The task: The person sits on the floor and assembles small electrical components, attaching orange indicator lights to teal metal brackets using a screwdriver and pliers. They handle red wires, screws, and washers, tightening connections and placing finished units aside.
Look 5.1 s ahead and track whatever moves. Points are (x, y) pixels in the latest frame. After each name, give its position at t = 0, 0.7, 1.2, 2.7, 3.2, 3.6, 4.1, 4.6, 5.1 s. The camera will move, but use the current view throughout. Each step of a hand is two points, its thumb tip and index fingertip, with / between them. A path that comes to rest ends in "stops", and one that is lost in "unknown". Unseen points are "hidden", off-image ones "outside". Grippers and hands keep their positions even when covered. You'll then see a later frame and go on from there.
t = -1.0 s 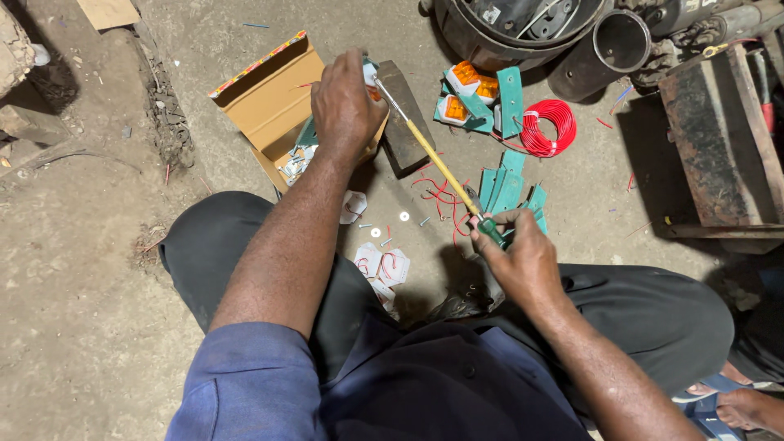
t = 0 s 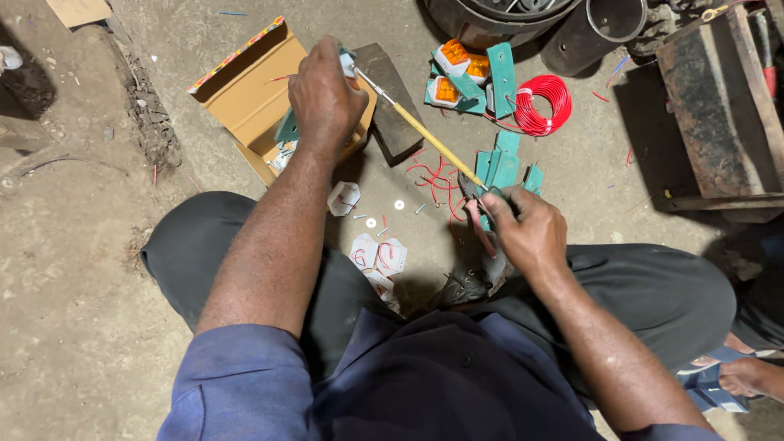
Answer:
long yellow-shaft screwdriver with green handle: (432, 141) (440, 159) (440, 163) (432, 147) stops
left hand: (349, 86)/(334, 55) (373, 96)/(372, 71) (363, 94)/(364, 73) (364, 90)/(329, 48) (361, 86)/(327, 46) (358, 93)/(329, 53) (347, 100)/(329, 74) (342, 95)/(334, 69) (343, 98)/(331, 66)
right hand: (485, 203)/(495, 207) (480, 208)/(478, 214) (486, 199)/(476, 223) (472, 214)/(478, 203) (470, 216)/(479, 201) (469, 219)/(479, 203) (474, 215)/(489, 193) (474, 215)/(481, 216) (472, 211)/(477, 209)

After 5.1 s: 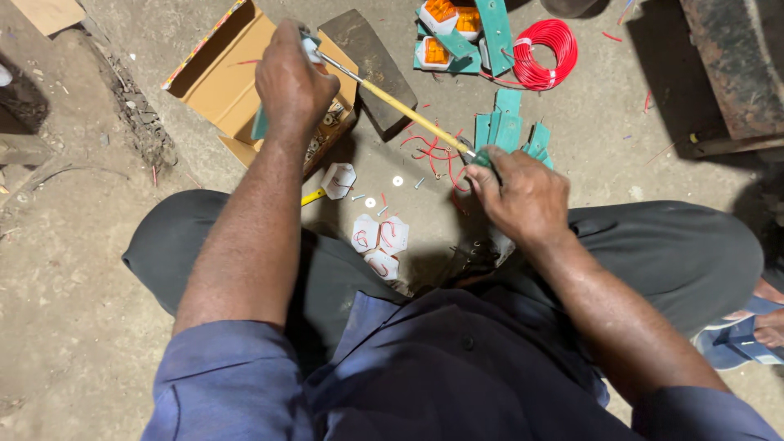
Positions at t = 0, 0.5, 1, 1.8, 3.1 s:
long yellow-shaft screwdriver with green handle: (410, 114) (407, 114) (402, 114) (394, 124) (403, 127)
right hand: (463, 176)/(470, 173) (464, 175)/(475, 159) (465, 178)/(474, 160) (461, 179)/(463, 191) (463, 188)/(467, 161)

